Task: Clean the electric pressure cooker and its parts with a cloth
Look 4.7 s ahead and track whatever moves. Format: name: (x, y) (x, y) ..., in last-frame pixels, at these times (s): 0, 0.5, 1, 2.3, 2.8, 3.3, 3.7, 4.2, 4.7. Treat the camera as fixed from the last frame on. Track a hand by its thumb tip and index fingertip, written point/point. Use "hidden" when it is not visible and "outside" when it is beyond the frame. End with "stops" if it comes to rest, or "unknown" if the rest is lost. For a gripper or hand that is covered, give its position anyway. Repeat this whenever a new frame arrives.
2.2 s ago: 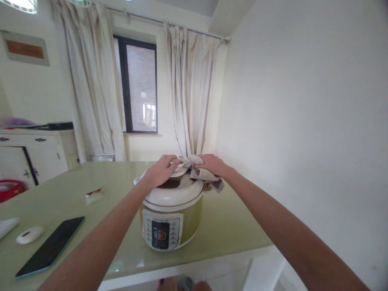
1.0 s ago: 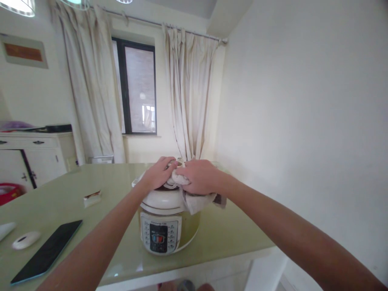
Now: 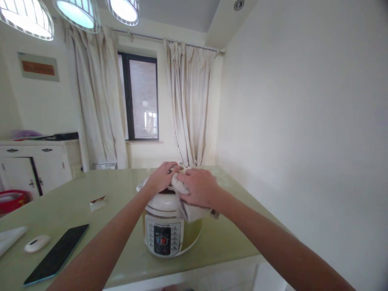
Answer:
beige patterned cloth: (190, 205) (200, 181) (203, 181) (209, 217) (181, 218) (190, 184) (194, 168) (168, 159) (193, 173)
left hand: (179, 167)/(180, 166) (179, 166)/(179, 165) (178, 166)/(178, 165) (178, 166)/(178, 165) (178, 166)/(178, 165) (178, 166)/(179, 166) (179, 165)/(179, 165) (179, 166)/(167, 151) (179, 166)/(171, 161)
right hand: (179, 192)/(179, 179) (194, 172)/(198, 167) (196, 174)/(197, 169) (203, 198)/(199, 192) (175, 234)/(180, 213) unknown

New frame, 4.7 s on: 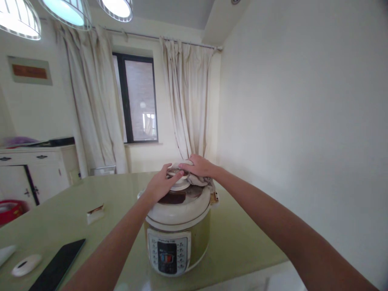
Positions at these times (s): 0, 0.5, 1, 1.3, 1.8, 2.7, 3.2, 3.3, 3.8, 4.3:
beige patterned cloth: (198, 179) (175, 164) (186, 175) (192, 180) (188, 174) (194, 178) (174, 163) (192, 159) (164, 163) (172, 165)
left hand: (182, 172)/(173, 166) (182, 172)/(170, 158) (182, 172)/(169, 161) (183, 172)/(179, 168) (180, 172)/(174, 164) (180, 172)/(174, 165) (180, 174)/(172, 161) (181, 173)/(173, 159) (180, 172)/(155, 155) (168, 162)/(163, 169)
right hand: (179, 167)/(188, 170) (172, 169)/(171, 163) (171, 165)/(177, 168) (178, 166)/(185, 168) (172, 167)/(179, 164) (184, 171)/(187, 170) (172, 167)/(174, 165) (169, 165)/(172, 164) (161, 171)/(161, 160) (174, 156)/(172, 160)

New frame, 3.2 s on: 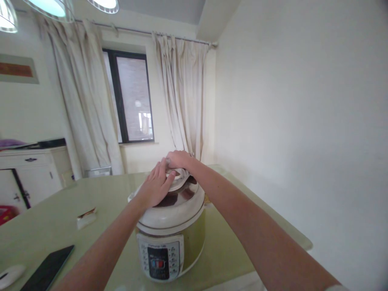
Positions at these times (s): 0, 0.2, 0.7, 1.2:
beige patterned cloth: (168, 162) (186, 157) (156, 163) (165, 164)
left hand: (173, 173)/(165, 160) (173, 173)/(165, 158) (173, 172)/(147, 154) (160, 162)/(156, 169)
right hand: (166, 166)/(168, 164) (162, 165)/(165, 163) (153, 171)/(154, 160) (167, 155)/(165, 159)

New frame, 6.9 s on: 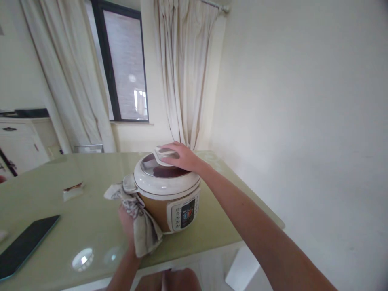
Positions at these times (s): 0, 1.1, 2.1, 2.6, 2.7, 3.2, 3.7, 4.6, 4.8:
beige patterned cloth: hidden (151, 211) (132, 173) (149, 173) (150, 176) (148, 181) (175, 190) (191, 154) (189, 155)
right hand: (162, 161)/(159, 149) (161, 160)/(159, 148) (176, 137)/(165, 144) (174, 140)/(165, 145) (174, 141)/(165, 144) (173, 139)/(166, 146) (187, 133)/(179, 138) (191, 142)/(194, 138) (192, 147)/(188, 139)

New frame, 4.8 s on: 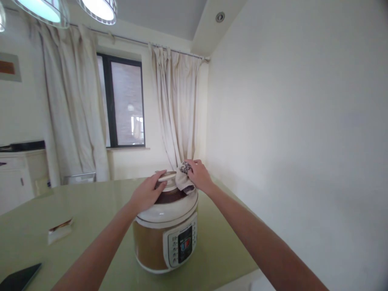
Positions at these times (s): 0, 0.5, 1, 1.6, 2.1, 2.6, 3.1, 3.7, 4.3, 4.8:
beige patterned cloth: (185, 178) (181, 171) (184, 177) (189, 183) (176, 191) (165, 199) (194, 181) (198, 179) (189, 176) (163, 201)
left hand: (166, 181)/(166, 172) (164, 178)/(163, 174) (164, 174)/(165, 175) (161, 173)/(165, 175) (159, 171)/(163, 173) (155, 168)/(163, 173) (163, 176)/(164, 175) (158, 178)/(163, 173) (158, 180)/(162, 173) (139, 169)/(148, 164)
right hand: (187, 170)/(183, 162) (178, 166)/(175, 163) (178, 181)/(182, 172) (188, 193)/(185, 173) (181, 203)/(170, 181) (171, 209)/(156, 188) (195, 185)/(187, 175) (194, 177)/(191, 172) (183, 179)/(179, 168) (164, 214)/(155, 189)

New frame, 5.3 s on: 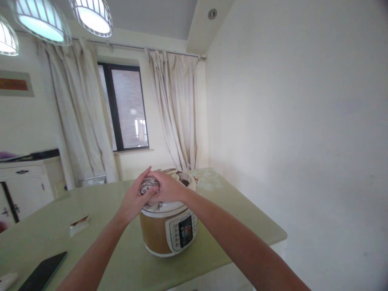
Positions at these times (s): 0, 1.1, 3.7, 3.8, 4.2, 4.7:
beige patterned cloth: (150, 189) hidden (161, 208) (178, 224) (170, 185) (178, 237)
left hand: (156, 185)/(150, 168) (166, 173)/(163, 171) (168, 175)/(165, 175) (168, 175)/(165, 173) (163, 177)/(163, 176) (160, 171)/(163, 173)

